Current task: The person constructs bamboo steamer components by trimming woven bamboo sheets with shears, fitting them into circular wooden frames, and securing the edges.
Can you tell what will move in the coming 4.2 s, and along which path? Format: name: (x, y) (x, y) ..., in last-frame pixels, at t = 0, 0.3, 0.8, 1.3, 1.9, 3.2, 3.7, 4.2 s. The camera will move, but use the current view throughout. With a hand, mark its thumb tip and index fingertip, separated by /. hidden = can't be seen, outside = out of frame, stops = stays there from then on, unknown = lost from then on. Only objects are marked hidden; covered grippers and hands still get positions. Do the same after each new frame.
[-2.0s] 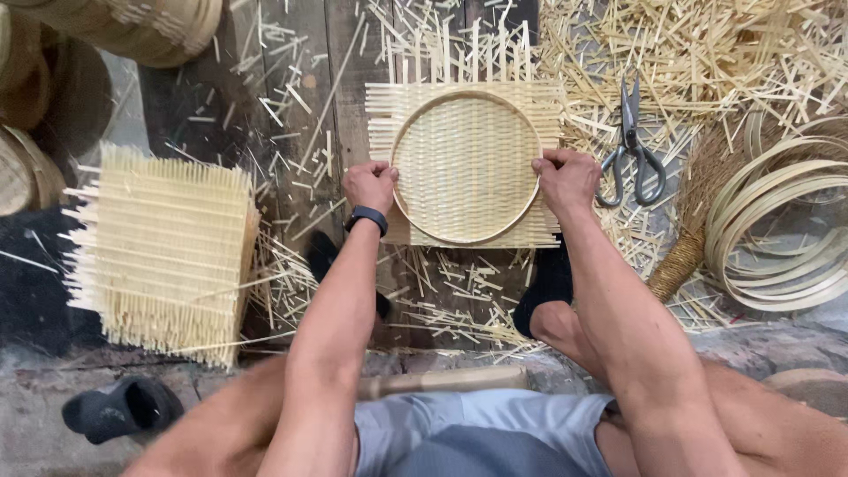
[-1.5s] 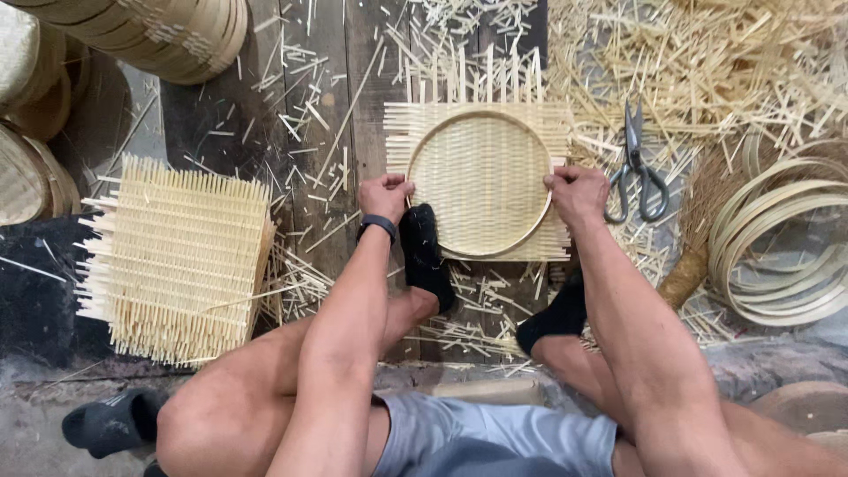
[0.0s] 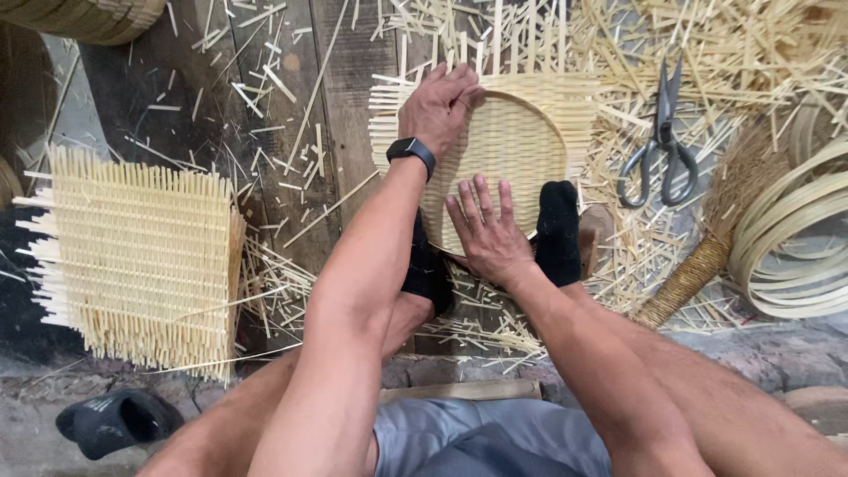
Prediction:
large metal shears: (661, 139) (661, 139) (661, 139) (661, 139) (661, 139) (661, 139) (661, 160) (748, 153)
left hand: (476, 90)/(477, 77) (475, 91)/(476, 76) (482, 94)/(484, 80) (483, 97)/(479, 94) (483, 86)/(466, 101) (446, 209)/(453, 204) (525, 193)/(461, 122) (501, 212)/(521, 128)
right hand: (452, 250)/(451, 195) (455, 257)/(451, 199) (439, 249)/(448, 200) (506, 107)/(503, 93) (538, 97)/(539, 127) (657, 156)/(663, 156) (618, 193)/(632, 184) (627, 184)/(628, 178)

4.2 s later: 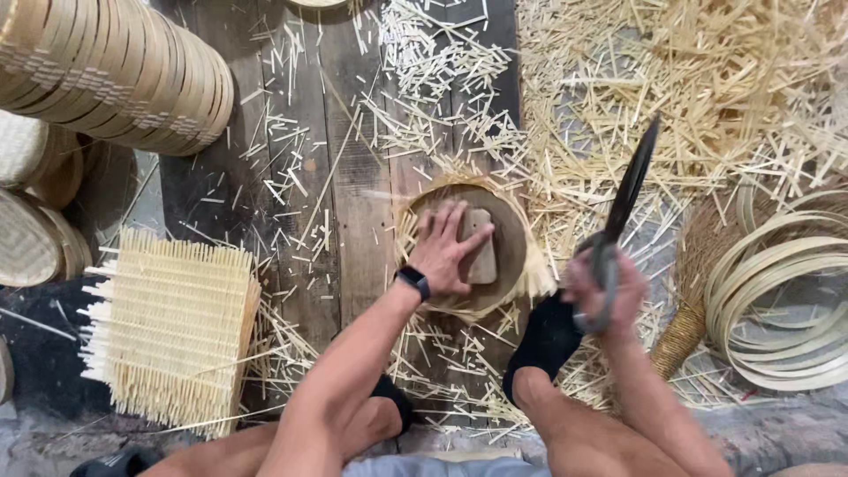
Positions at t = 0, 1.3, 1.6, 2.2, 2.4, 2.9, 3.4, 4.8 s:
thin bamboo hoop: (462, 252) (461, 259) (463, 263) (462, 237) (471, 235) (457, 243) (454, 248) (449, 247)
woven bamboo sheet: (464, 249) (464, 261) (464, 263) (463, 235) (472, 232) (457, 240) stops
round wooden mold with block base: (464, 249) (463, 259) (464, 263) (466, 236) (473, 233) (460, 242) (455, 245) (451, 247)
large metal shears: (613, 232) (553, 230) (546, 232) (585, 218) (565, 198) (558, 227) (555, 215) (531, 211)
left hand: (477, 288)/(485, 216) (478, 300)/(489, 235) (476, 302)/(492, 243) (505, 252)/(468, 180) (505, 260)/(486, 180) (468, 287)/(485, 215) (493, 264)/(451, 203) (445, 293)/(479, 226)
right hand: (570, 261)/(576, 256) (572, 234)/(582, 229) (559, 244)/(578, 232) (568, 228)/(596, 217) (556, 218)/(583, 207) (547, 229)/(566, 216) (567, 222)/(578, 214) (548, 220)/(560, 219)

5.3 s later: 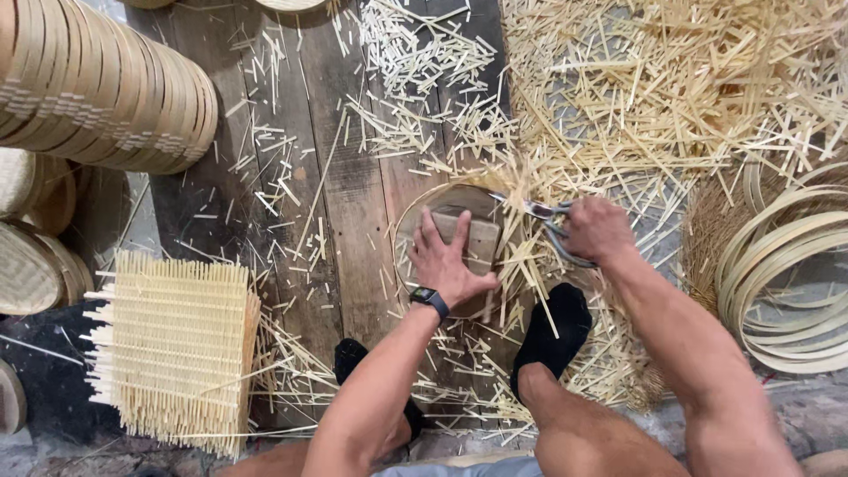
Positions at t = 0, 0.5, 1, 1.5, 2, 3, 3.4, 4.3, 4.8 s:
thin bamboo hoop: (458, 250) (458, 254) (458, 261) (454, 258) (457, 262) (468, 269) (467, 269) (474, 247) (469, 242)
round wooden mold with block base: (460, 250) (459, 254) (458, 260) (455, 257) (458, 260) (467, 270) (464, 270) (471, 246) (467, 242)
large metal shears: (545, 213) (547, 210) (571, 194) (549, 216) (580, 193) (631, 195) (626, 185) (632, 199) (632, 199)
left hand: (496, 280)/(466, 208) (476, 301)/(486, 226) (485, 303)/(484, 224) (481, 300)/(484, 226) (476, 305)/(490, 234) (482, 200)/(474, 202) (414, 243)/(408, 243) (437, 287)/(440, 288) (448, 297)/(451, 299)
right hand: (558, 225)/(583, 219) (555, 227)/(583, 219) (567, 218)/(595, 223) (557, 234)/(582, 234) (582, 217)/(603, 227) (529, 257)/(536, 256) (609, 215)/(608, 195) (529, 264)/(533, 283) (525, 268)/(526, 275)

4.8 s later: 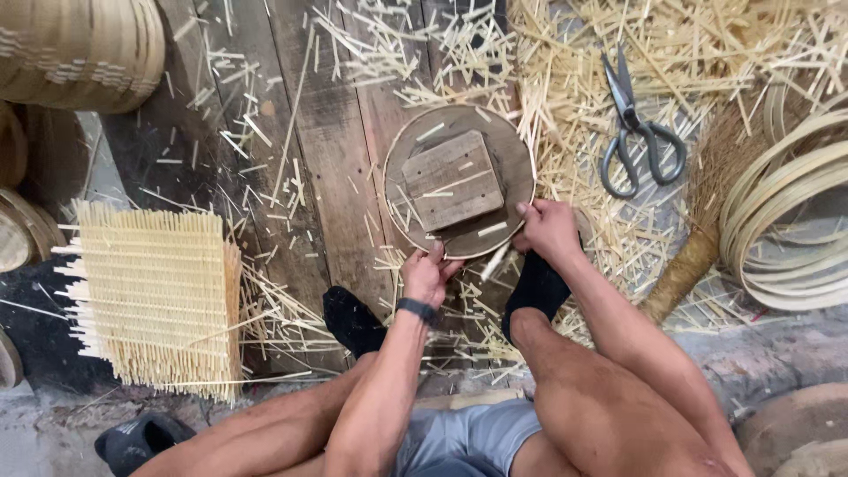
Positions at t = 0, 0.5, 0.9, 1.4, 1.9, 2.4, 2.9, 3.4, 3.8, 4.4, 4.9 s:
thin bamboo hoop: (458, 182) (458, 138) (472, 115) (408, 153) outside outside stops
woven bamboo sheet: hidden hidden hidden (408, 153) outside outside stops
round wooden mold with block base: (456, 182) (468, 152) (484, 129) (556, 176) (634, 222) (510, 200) (431, 192) stops
woven bamboo sheet: (152, 294) (152, 294) (152, 294) (152, 294) (152, 294) (152, 294) (149, 321) (81, 351) (147, 305) (175, 298) (27, 319)
left hand: (436, 241)/(440, 243) (422, 194)/(412, 153) (421, 133)/(424, 103) (350, 161)/(347, 160) outside (440, 186)/(453, 189) (248, 285)/(202, 283) (131, 298)/(135, 296) (263, 287)/(205, 273) (212, 330)/(206, 341) (29, 320)/(20, 331)
right hand: (518, 208)/(519, 216) (474, 181)/(522, 124) (455, 179)/(528, 99) (578, 202)/(610, 144) (652, 248)/(691, 194) (581, 186)/(549, 172) (519, 206)/(509, 219) (512, 212)/(505, 220) (517, 218)/(509, 223) (520, 220)/(514, 226) (526, 208)/(519, 211)

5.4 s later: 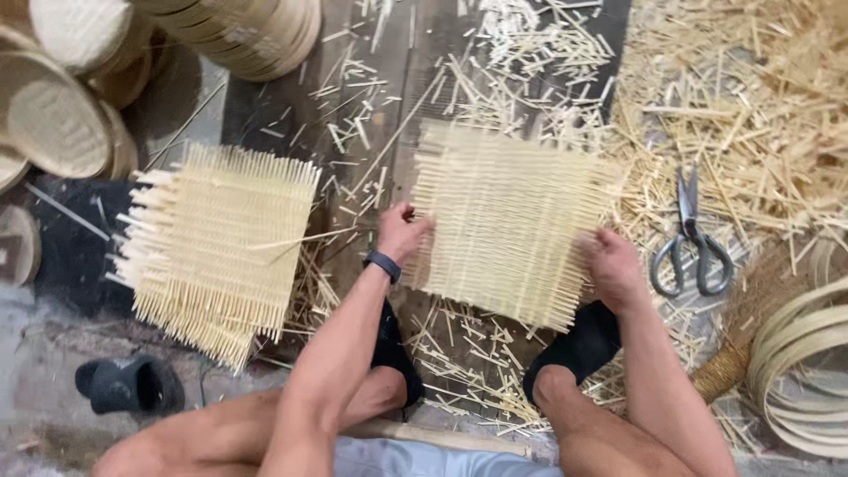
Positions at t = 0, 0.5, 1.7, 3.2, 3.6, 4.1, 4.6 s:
thin bamboo hoop: hidden hidden outside (614, 409) (584, 267) (569, 249) (550, 265)
left hand: (431, 219)/(425, 212) (429, 217)/(421, 212) (411, 198)/(374, 184) (548, 202)/(535, 277) (482, 190)/(513, 215) (461, 180)/(456, 206) (471, 181)/(459, 207)
right hand: (583, 239)/(583, 230) (560, 228)/(583, 215) (811, 411)/(810, 410) (555, 278)/(568, 277) (714, 211)/(682, 202) (723, 216)/(670, 229) (670, 209)/(678, 245)

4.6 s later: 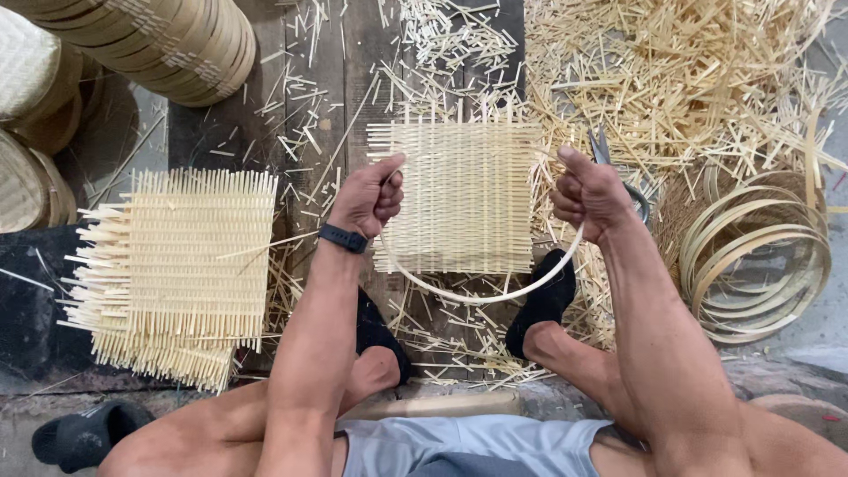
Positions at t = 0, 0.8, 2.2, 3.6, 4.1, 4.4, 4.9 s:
woven bamboo sheet: (456, 196) (456, 196) (456, 196) (439, 173) (438, 166) (435, 164) (436, 177)
thin bamboo hoop: (480, 216) (466, 160) (440, 189) (442, 189) (440, 187) (436, 184) (437, 195)
left hand: (398, 152)/(391, 178) (366, 172)/(388, 194) (376, 192)/(366, 186) (432, 130)/(430, 129) (435, 123)/(427, 132) (432, 123)/(420, 141) (424, 129)/(415, 134)
right hand: (563, 149)/(575, 179) (585, 146)/(561, 180) (502, 187)/(509, 179) (408, 258)/(408, 213) (445, 126)/(445, 125) (456, 105)/(459, 117) (459, 119)/(459, 137)

